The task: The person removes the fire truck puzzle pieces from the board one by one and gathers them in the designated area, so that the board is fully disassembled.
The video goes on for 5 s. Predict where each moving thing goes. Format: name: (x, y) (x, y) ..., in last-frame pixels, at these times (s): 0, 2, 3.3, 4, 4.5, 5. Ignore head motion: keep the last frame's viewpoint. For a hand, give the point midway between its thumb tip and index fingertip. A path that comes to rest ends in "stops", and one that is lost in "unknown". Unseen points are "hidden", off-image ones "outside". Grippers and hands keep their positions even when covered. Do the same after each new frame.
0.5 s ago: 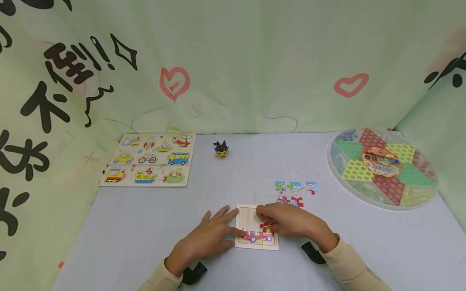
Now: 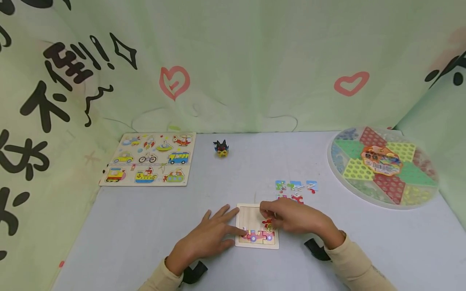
red puzzle piece with yellow hose coil: (268, 224) (311, 199) stops
red and white truck-front puzzle piece: (245, 237) (245, 237) (245, 237) (244, 234) (244, 233) (258, 225)
right hand: (277, 219) (315, 196) (247, 229) (247, 224) (249, 231) (262, 225)

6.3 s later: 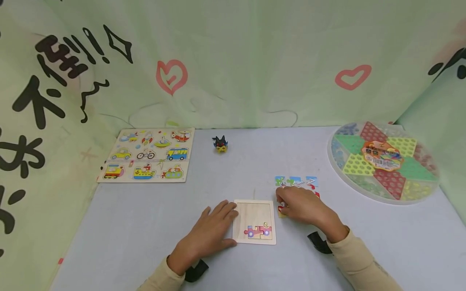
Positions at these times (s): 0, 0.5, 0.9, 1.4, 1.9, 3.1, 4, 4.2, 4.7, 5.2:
red puzzle piece with front wheel: (253, 232) (253, 232) (253, 232) (253, 232) (253, 232) (252, 235) (251, 236) (251, 236) (291, 202) (300, 212)
right hand: (287, 205) (286, 206) (285, 206) (286, 206) (269, 212) (258, 231) (256, 235) (255, 235) (292, 205) (303, 211)

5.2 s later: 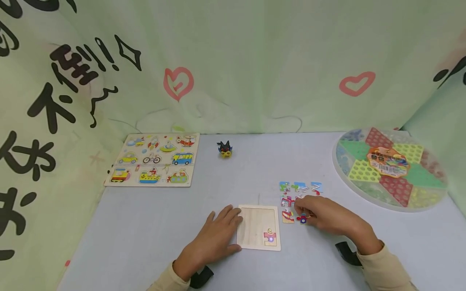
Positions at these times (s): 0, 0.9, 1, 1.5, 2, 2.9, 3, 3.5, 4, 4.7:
red corner puzzle piece with rear wheel: (270, 238) (270, 238) (270, 238) (270, 238) (270, 238) (270, 238) (269, 240) (269, 238) (269, 238) (300, 212)
right hand: (307, 217) (303, 216) (303, 216) (304, 213) (303, 213) (273, 241) (272, 241) (273, 236) (273, 236) (299, 217)

